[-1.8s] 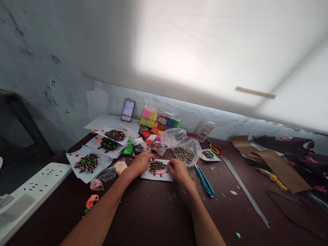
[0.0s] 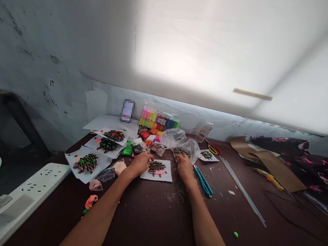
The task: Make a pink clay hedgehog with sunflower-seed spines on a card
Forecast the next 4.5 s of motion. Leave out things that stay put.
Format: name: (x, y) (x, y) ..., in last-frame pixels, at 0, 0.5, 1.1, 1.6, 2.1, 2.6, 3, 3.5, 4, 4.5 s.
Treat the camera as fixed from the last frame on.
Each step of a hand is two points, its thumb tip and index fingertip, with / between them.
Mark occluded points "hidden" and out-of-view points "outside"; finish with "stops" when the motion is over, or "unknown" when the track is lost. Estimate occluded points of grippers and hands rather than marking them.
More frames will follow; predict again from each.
striped sunflower seed: hidden hidden (178, 157) (171, 162) (170, 162) (167, 169) (166, 167) (166, 168) (165, 168) hidden
right hand: (179, 160)/(175, 157) (178, 161)/(176, 160) (179, 156)/(178, 156) (174, 165)/(171, 163) (171, 164)/(171, 164) (170, 168)/(167, 169) (169, 167)/(167, 169) (169, 168)/(166, 169) (167, 169)/(165, 170) (181, 160)/(177, 158)

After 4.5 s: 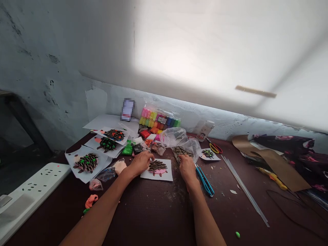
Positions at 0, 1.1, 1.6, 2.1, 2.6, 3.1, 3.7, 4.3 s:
striped sunflower seed: hidden (172, 159) (161, 169) (160, 169) (160, 169) hidden hidden hidden
right hand: (182, 159)/(177, 157) (174, 160)/(172, 159) (164, 169)/(163, 171) (163, 169)/(161, 171) (163, 168)/(161, 171) (161, 168)/(159, 170) (183, 159)/(179, 158) (181, 161)/(179, 159)

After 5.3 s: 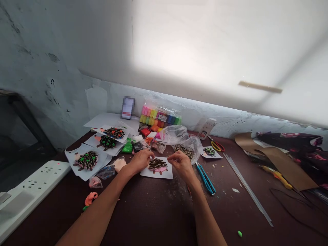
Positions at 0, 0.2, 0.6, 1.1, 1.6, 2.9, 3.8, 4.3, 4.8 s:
striped sunflower seed: (167, 159) (167, 159) (167, 160) (169, 158) (169, 158) (165, 168) (164, 162) hidden hidden
left hand: (148, 158)/(153, 158) (148, 158)/(153, 158) (153, 153)/(156, 154) (155, 156)/(159, 151) (156, 156)/(159, 151) (157, 157)/(159, 152) (149, 153)/(157, 153) (149, 156)/(154, 157) (149, 156)/(154, 157)
right hand: (169, 160)/(167, 160) (170, 159)/(167, 160) (170, 159)/(168, 161) (173, 157)/(171, 160) (173, 158)/(170, 160) (170, 168)/(167, 169) (166, 161)/(164, 162) (162, 160)/(160, 161) (162, 160)/(161, 161)

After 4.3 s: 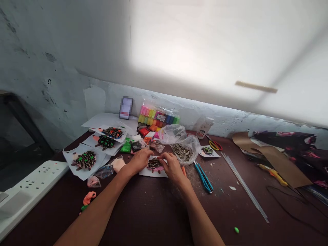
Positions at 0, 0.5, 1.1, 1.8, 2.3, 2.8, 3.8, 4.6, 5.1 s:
right hand: (160, 159)/(158, 160) (161, 159)/(159, 160) (158, 162)/(156, 162) (154, 165)/(153, 166) (155, 165)/(153, 165) (163, 164)/(162, 167) (159, 167)/(157, 169) (158, 167)/(156, 170) (173, 161)/(170, 161)

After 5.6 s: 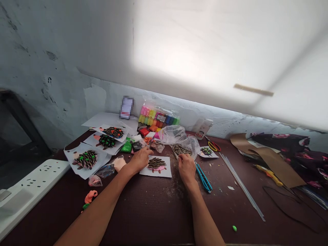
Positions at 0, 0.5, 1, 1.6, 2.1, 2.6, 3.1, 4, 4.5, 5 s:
striped sunflower seed: hidden hidden hidden hidden (171, 158) (170, 164) (171, 160) (163, 164) (163, 164) hidden
right hand: (180, 157)/(178, 156) (180, 158)/(177, 157) (179, 156)/(177, 157) (181, 154)/(179, 153) (174, 159)/(171, 159) (174, 165)/(172, 165) (173, 161)/(171, 162) (166, 164)/(163, 165) stops

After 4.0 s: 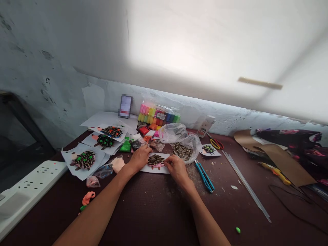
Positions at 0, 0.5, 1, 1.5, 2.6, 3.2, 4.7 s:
right hand: (166, 163)/(164, 164) (165, 163)/(163, 165) (164, 162)/(162, 165) (176, 157)/(174, 157) (182, 155)/(181, 153) (183, 154)/(182, 155) (169, 163)/(167, 163)

